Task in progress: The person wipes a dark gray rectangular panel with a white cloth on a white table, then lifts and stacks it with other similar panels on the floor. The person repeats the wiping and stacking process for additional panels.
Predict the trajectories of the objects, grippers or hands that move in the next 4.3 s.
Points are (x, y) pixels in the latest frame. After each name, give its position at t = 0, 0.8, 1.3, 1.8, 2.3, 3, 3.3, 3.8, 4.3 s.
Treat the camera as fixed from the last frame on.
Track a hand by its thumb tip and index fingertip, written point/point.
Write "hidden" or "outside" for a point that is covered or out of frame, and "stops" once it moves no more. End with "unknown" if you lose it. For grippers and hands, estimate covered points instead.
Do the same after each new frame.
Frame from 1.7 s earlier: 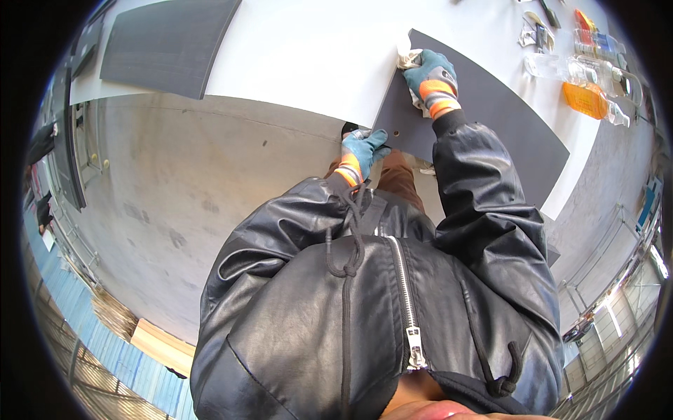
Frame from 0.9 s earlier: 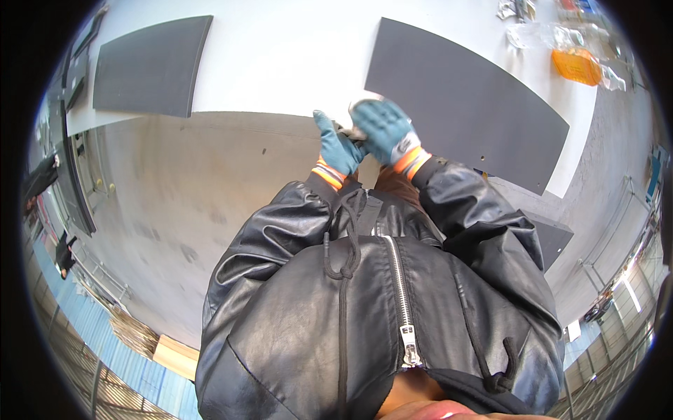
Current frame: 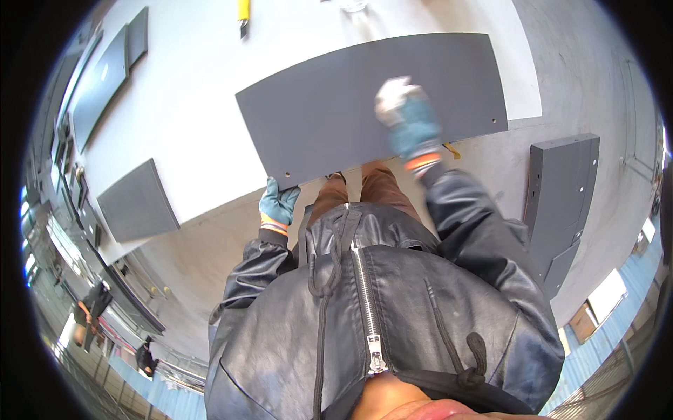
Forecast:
dark gray rectangular panel: (368, 105) (360, 112) (393, 99) (379, 101) (433, 149) (519, 233) (529, 228) (539, 236) (535, 270)
white cloth: (391, 98) (447, 36) (510, 47) (510, 47) (510, 47) (510, 47) (510, 47) hidden hidden
left hand: (270, 178)/(282, 174) (261, 185)/(270, 183) (258, 178)/(270, 175) (242, 159)/(251, 166) (245, 133)/(250, 140) (535, 166)/(519, 158) (562, 168)/(551, 154) (586, 182)/(575, 176) (583, 238)/(573, 231)
right hand: (402, 120)/(398, 105) (454, 48)/(452, 29) (503, 102)/(509, 112) (504, 107)/(495, 119) (514, 220)/(492, 227) (489, 291)/(474, 286) (486, 289)/(472, 283) (477, 290)/(467, 280) (475, 310)/(466, 300)

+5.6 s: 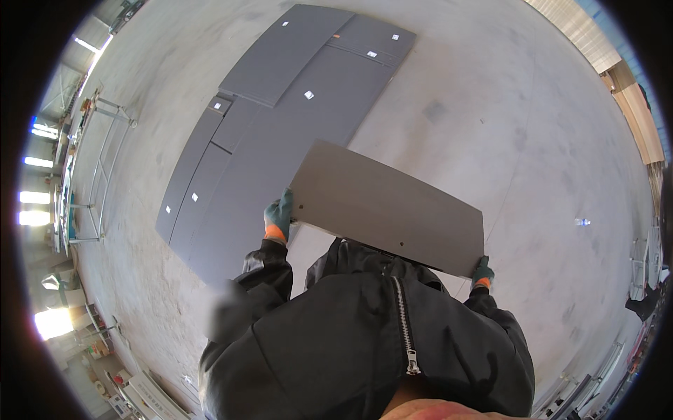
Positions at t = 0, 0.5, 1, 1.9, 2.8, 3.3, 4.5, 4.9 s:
dark gray rectangular panel: (391, 207) (414, 131) (423, 79) (407, 33) (383, 47) (380, 28) (390, 52) (388, 54)
left hand: (286, 192)/(291, 203) (316, 132)/(324, 147) (339, 80)/(346, 95) (373, 66)/(379, 74) (372, 81)/(372, 84) (355, 80)/(353, 68) (361, 77)/(358, 82) (359, 78)/(356, 81)
right hand: (480, 256)/(476, 265) (508, 152)/(505, 172) (502, 91)/(504, 109) (442, 11)/(450, 22) (407, 23)/(412, 31) (405, 6)/(403, 5) (393, 23)/(387, 22) (392, 25)/(386, 24)

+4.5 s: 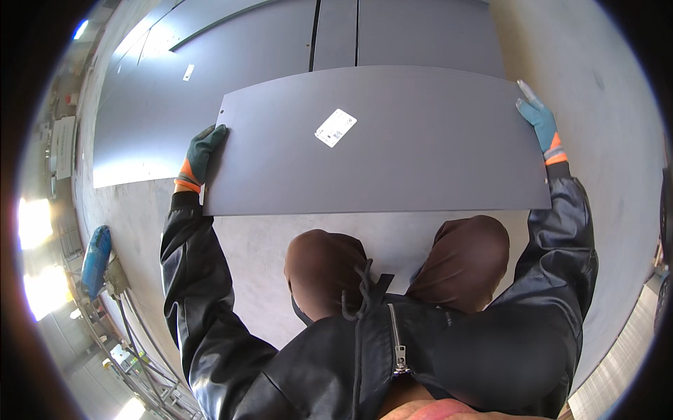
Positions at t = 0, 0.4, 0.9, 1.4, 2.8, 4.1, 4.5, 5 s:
dark gray rectangular panel: (379, 139) (386, 132) (380, 125) (382, 117) (383, 116) (379, 113) (378, 114) (388, 116)
left hand: (223, 132)/(228, 128) (237, 123)/(243, 117) (242, 116)/(247, 108) (249, 106)/(241, 103) (255, 135)/(244, 143) (281, 156)/(294, 166) (286, 156)/(297, 165) (263, 162)/(267, 174)
right hand: (519, 102)/(516, 85) (516, 101)/(514, 84) (519, 100)/(519, 83) (513, 96)/(516, 79) (512, 143)/(511, 143) (522, 141)/(520, 142) (524, 143)/(522, 144) (514, 143)/(514, 140)

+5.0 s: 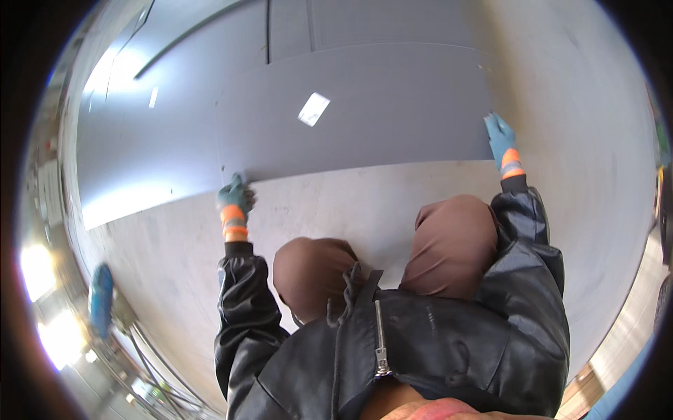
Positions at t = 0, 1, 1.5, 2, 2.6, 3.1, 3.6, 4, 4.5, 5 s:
dark gray rectangular panel: (355, 107) (322, 116) (317, 117) (377, 94) (360, 102) stops
left hand: (241, 173)/(246, 184) (212, 145)/(208, 159) (213, 143)/(210, 157) (318, 98)/(295, 77) (388, 273)/(388, 248) (380, 314)/(365, 309) (440, 201)/(393, 202) (544, 95)/(511, 97) (562, 0)/outside outside
right hand: (489, 115)/(489, 112) (475, 95)/(467, 93) (472, 97)/(466, 93) (478, 97)/(472, 92) (502, 276)/(510, 250) (501, 308)/(496, 300) (620, 200)/(609, 203) (632, 77)/(627, 85) unknown

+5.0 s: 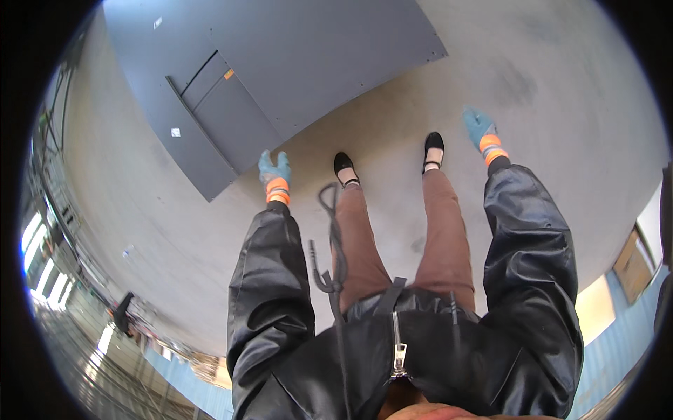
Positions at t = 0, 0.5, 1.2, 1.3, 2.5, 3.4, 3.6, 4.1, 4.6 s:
large dark gray panel: (316, 47) (339, 71) (336, 77) (336, 78) (338, 80) (339, 81) (339, 81) (333, 83) (330, 80)
left hand: (283, 152)/(266, 150) (275, 133)/(265, 137) (270, 128)/(266, 132) (269, 129)/(265, 132) (271, 129)/(268, 133) (271, 129)/(268, 134) (272, 129)/(268, 134) (269, 133)/(266, 135) (269, 139)/(269, 140)
right hand: (465, 110)/(467, 107) (438, 37)/(444, 31) (441, 26)/(444, 21) (441, 25)/(444, 21) (440, 25)/(445, 20) (439, 26)/(446, 21) (440, 26)/(446, 21) (436, 28)/(441, 21) (436, 31)/(440, 27)

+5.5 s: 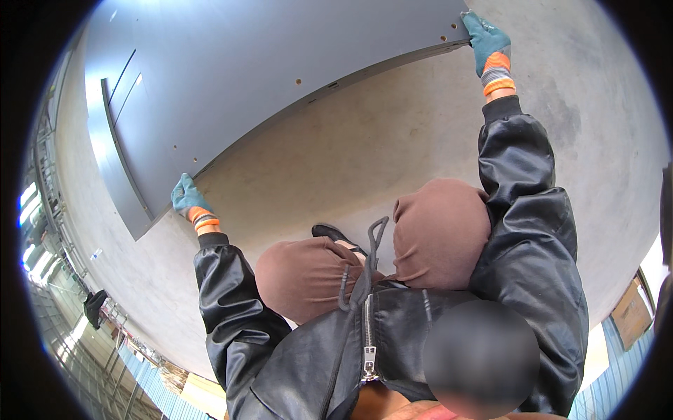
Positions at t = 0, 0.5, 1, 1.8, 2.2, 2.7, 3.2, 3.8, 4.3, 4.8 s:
large dark gray panel: (258, 42) (260, 35) outside outside outside outside (259, 13) (252, 17) (257, 25) (257, 25)
left hand: (184, 174)/(185, 177) (265, 103)/(225, 85) (418, 69)/(425, 27) (392, 64)/(401, 20) (392, 66)/(401, 22) (405, 63)/(410, 19) (340, 82)/(354, 54) (219, 170)/(186, 177) (271, 186)/(240, 158) (308, 293)/(292, 268)
right hand: (467, 18)/(466, 17) (461, 15)/(462, 15) (478, 26)/(462, 26) (463, 25)/(457, 14) (457, 21)/(453, 11) (455, 24)/(448, 21) (472, 18)/(467, 13) (482, 11)/(479, 10) (487, 19)/(490, 13) (456, 223)/(456, 206)

